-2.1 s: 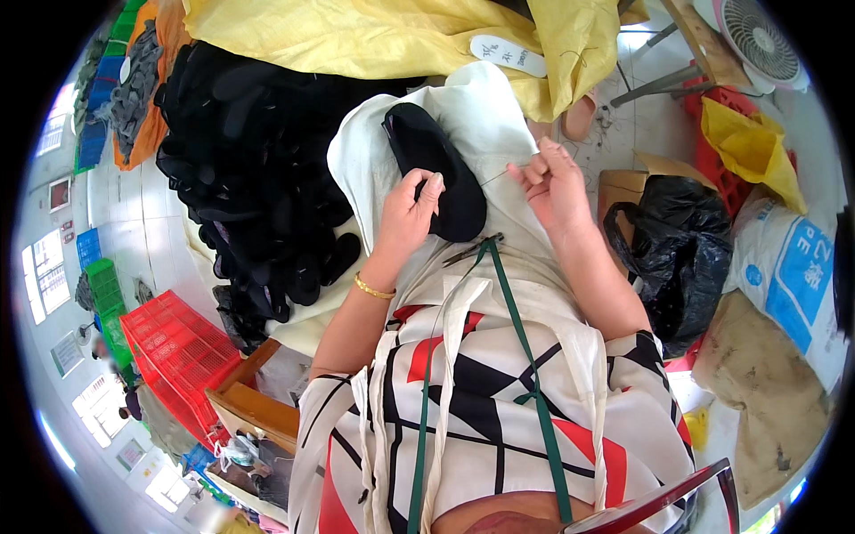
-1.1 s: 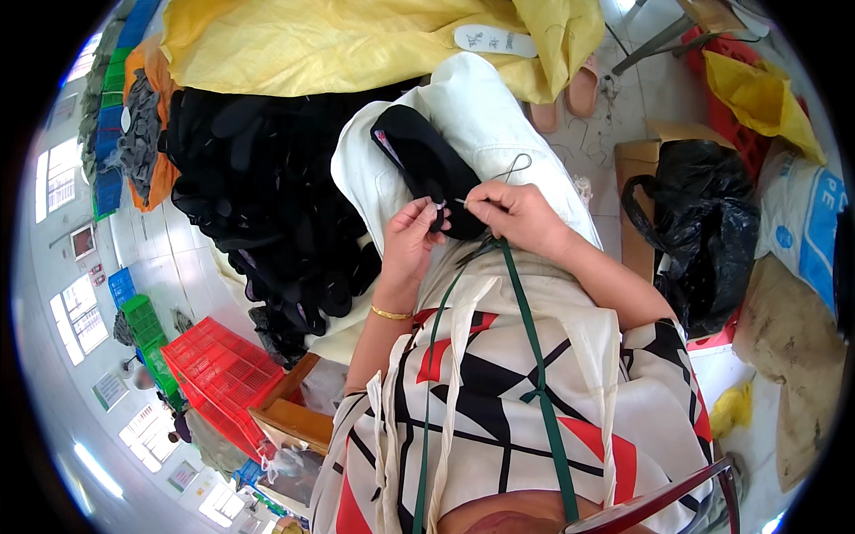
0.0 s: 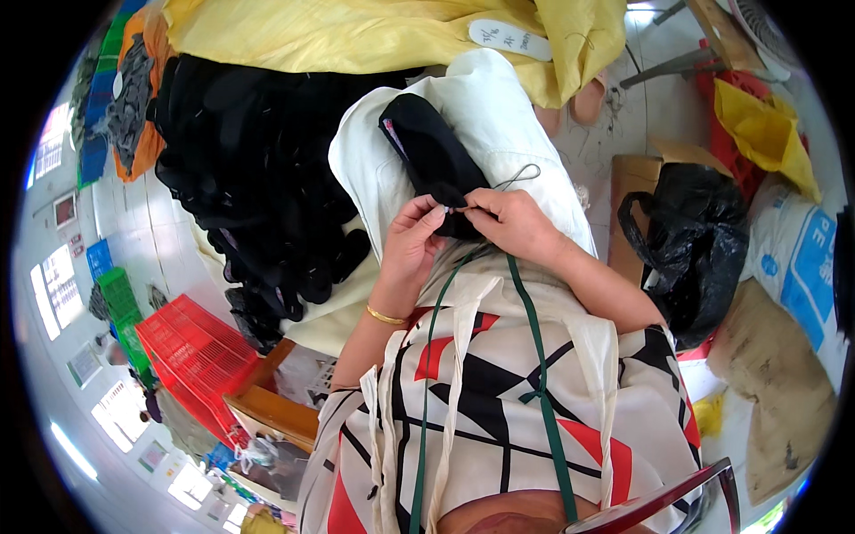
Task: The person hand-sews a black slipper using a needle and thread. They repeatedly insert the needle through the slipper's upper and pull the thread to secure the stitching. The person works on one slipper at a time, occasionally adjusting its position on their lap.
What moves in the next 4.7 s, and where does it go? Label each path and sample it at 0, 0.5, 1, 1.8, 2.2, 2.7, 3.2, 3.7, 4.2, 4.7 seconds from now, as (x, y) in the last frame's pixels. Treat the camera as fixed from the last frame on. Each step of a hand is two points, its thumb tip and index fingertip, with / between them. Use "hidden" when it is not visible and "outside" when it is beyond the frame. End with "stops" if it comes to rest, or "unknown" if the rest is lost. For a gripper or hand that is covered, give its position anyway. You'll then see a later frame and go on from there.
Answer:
black slipper: (433, 160) (438, 160) (436, 160) (431, 183) stops
sewing needle with black thread: (457, 210) (474, 206) (467, 205) (444, 210) (435, 228) (583, 195) (536, 170) (452, 233) (451, 235) (442, 234)
left hand: (437, 207)/(441, 198) (456, 210)/(453, 205) (463, 212)/(462, 208) (438, 226)/(435, 221) (449, 237)/(447, 228) (454, 259)/(453, 251) (449, 255)/(451, 247) stops
right hand: (472, 214)/(468, 209) (474, 210)/(474, 211) (469, 208)/(468, 190) (449, 203)/(456, 210) (443, 234)/(444, 227) (596, 174)/(588, 184) (546, 186)/(539, 184) (474, 235)/(467, 231) (466, 232)/(462, 230) (450, 234)/(447, 221)

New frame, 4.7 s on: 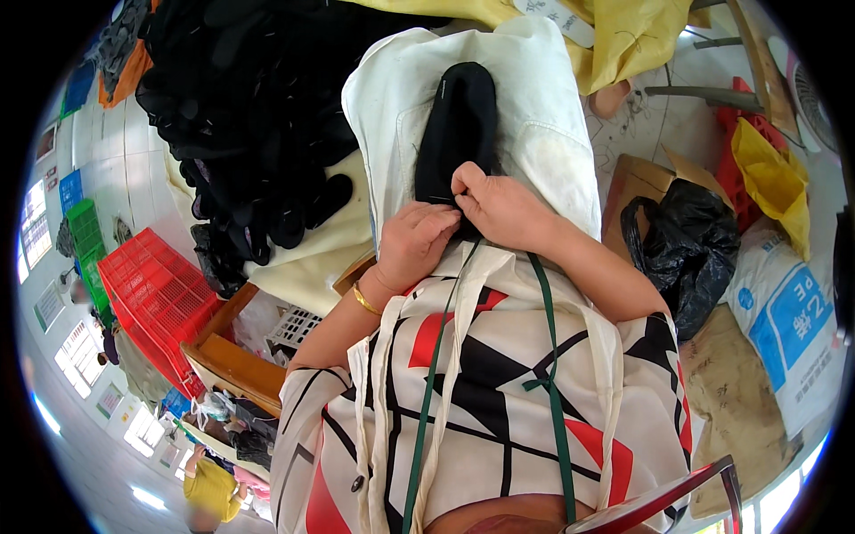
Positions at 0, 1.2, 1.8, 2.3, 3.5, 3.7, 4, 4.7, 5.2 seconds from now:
black slipper: (457, 144) (462, 149) (459, 147) (460, 147) (458, 149) (460, 149) (458, 150) (444, 138) (407, 165)
sewing needle with black thread: (453, 198) (533, 124) (467, 204) (465, 203) (505, 90) (587, 48) (637, 50) (647, 69) (626, 80)
left hand: (453, 225)/(456, 217) (456, 214)/(459, 201) (448, 215)/(450, 202) (446, 215)/(451, 204) (447, 219)/(458, 204) (446, 219)/(456, 206) (451, 210)/(449, 200) (417, 199)/(394, 186) (356, 90)/(345, 88)
right hand: (462, 200)/(462, 185) (552, 124)/(543, 125) (488, 215)/(482, 206) (474, 212)/(477, 200) (515, 85)/(499, 108) (611, 51)/(579, 60) (669, 55)/(642, 60) (664, 77)/(648, 67) (624, 82)/(621, 72)

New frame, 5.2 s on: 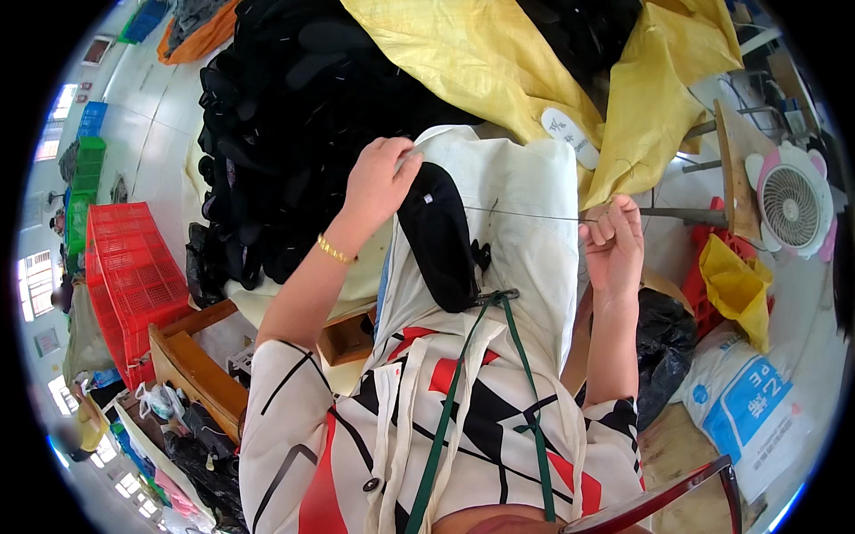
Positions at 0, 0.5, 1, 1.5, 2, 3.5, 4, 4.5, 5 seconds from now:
sewing needle with black thread: (616, 203) (461, 167) (458, 186) (458, 189) (477, 200) (532, 222) (611, 216) (455, 199) (438, 206)
left hand: (419, 163)/(409, 158) (430, 216)/(423, 207) (434, 221)/(429, 206) (433, 223)/(428, 214) (432, 189)/(420, 210) (414, 182)/(405, 180) (451, 195)/(424, 195) (426, 193)/(408, 194) (423, 194)/(413, 205)
right hand: (614, 204)/(614, 197) (455, 205)/(449, 180) (456, 219)/(452, 200) (450, 222)/(455, 206) (467, 229)/(487, 228) (549, 221)/(544, 213) (607, 232)/(603, 222) (461, 207)/(459, 206) (450, 216)/(450, 215)

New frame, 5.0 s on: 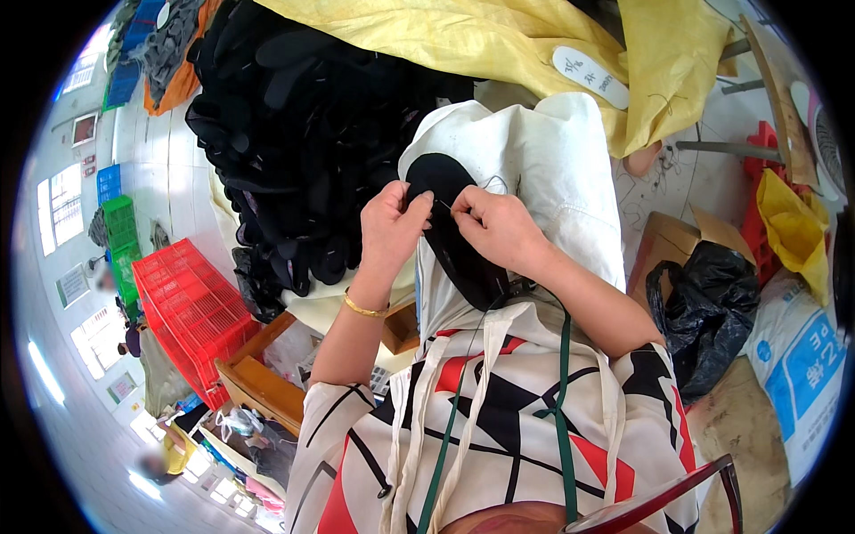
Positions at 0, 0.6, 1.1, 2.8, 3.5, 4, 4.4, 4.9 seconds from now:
black slipper: (454, 235) (451, 235) (453, 237) (466, 231) (468, 232) (450, 242) (477, 304) (487, 300)
sewing needle with black thread: (446, 206) (444, 204) (447, 200) (664, 97) (484, 114) (470, 170) (524, 261) (549, 299)
left hand: (428, 196)/(420, 209) (429, 193)/(424, 206) (429, 191)/(429, 200) (440, 188)/(435, 199) (439, 207)/(437, 181) (439, 200)/(448, 175) (496, 254)/(504, 239) (515, 269)/(504, 270)
right hand: (462, 215)/(463, 212) (458, 218)/(460, 210) (458, 212)/(460, 205) (641, 94)/(634, 97) (481, 121)/(480, 125) (490, 166)/(491, 191) (538, 247)/(530, 265) (564, 300)/(567, 294)

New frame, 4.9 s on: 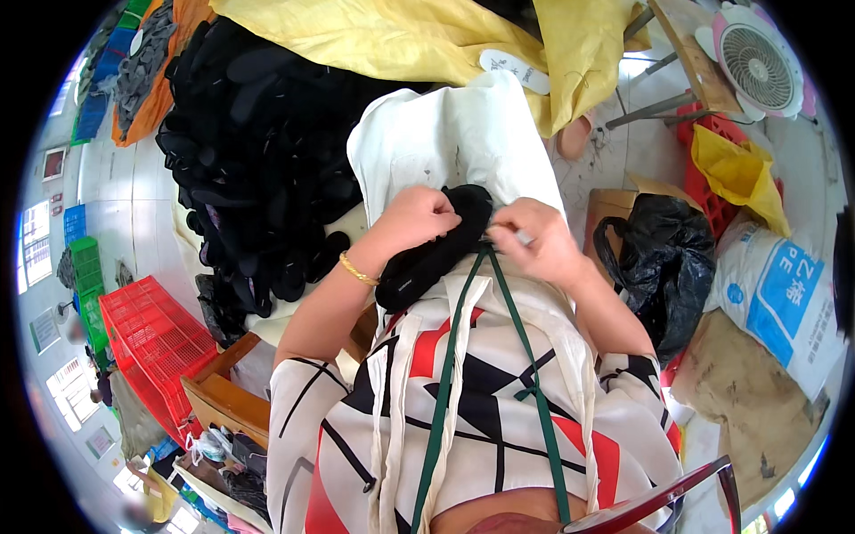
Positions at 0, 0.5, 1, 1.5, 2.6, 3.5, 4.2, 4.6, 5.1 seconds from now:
sewing needle with black thread: (489, 227) (455, 204) (449, 204) (563, 197) (500, 263) (461, 196) (560, 167) (622, 121) (489, 182)
left hand: (456, 219)/(447, 224) (447, 219)/(440, 222) (443, 210)/(442, 212) (446, 210)/(427, 215) (450, 208)/(448, 213) (452, 212)/(450, 215) (458, 211)/(449, 208) (461, 207)/(455, 207) (451, 200)/(446, 199)
right hand: (503, 225)/(504, 221) (473, 209)/(471, 204) (461, 197)/(458, 199) (564, 191)/(562, 197) (510, 297)/(508, 296) (472, 187)/(473, 190) (567, 164)/(564, 168) (629, 124)/(625, 126) (498, 208)/(496, 205)

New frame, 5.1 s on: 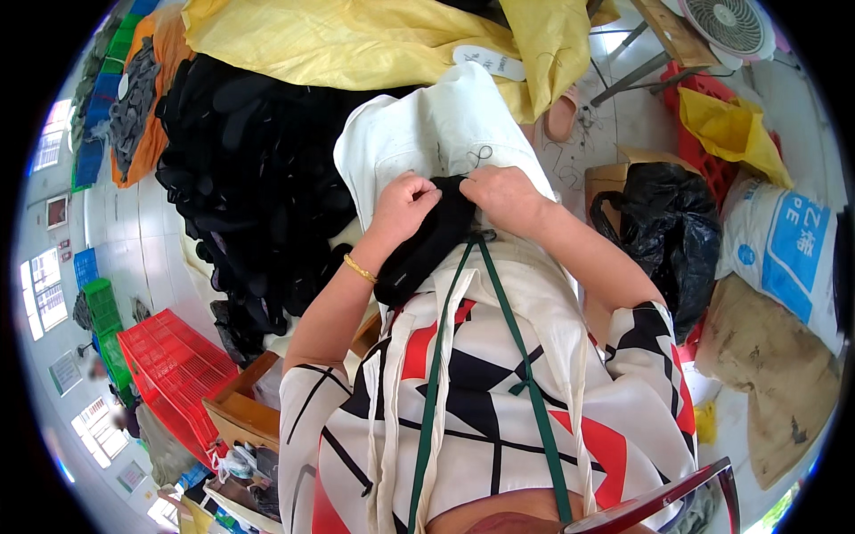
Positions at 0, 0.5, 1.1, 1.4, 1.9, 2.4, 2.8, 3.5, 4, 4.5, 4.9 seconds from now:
black slipper: (427, 240) (429, 238) (426, 241) (425, 241) (424, 239) (430, 245) (413, 193) (386, 224) stops
sewing needle with black thread: (469, 171) (475, 159) (475, 159) (475, 159) (475, 159) (483, 195) (497, 141) (418, 206) (422, 202) (424, 201) hidden
small metal thread snips: (478, 236) (482, 235) (461, 202) (457, 201) (476, 217) (478, 229) (478, 229) hidden hidden hidden hidden
left hand: (436, 195)/(431, 195) (437, 189)/(436, 191) (438, 190)/(439, 193) (438, 190)/(439, 194) (433, 184)/(434, 185) (446, 219)/(439, 220) (417, 220)/(420, 207) (417, 234)/(417, 234) (419, 235)/(410, 240) stops
right hand: (481, 195)/(478, 192) (485, 245)/(489, 236) (463, 210)/(469, 201) (460, 207)/(468, 203) (466, 218)/(473, 201) (494, 199)/(488, 195) (501, 156)/(496, 144) (412, 216)/(422, 218) (416, 211)/(425, 215) (418, 204)/(425, 210) (435, 220)/(445, 222)

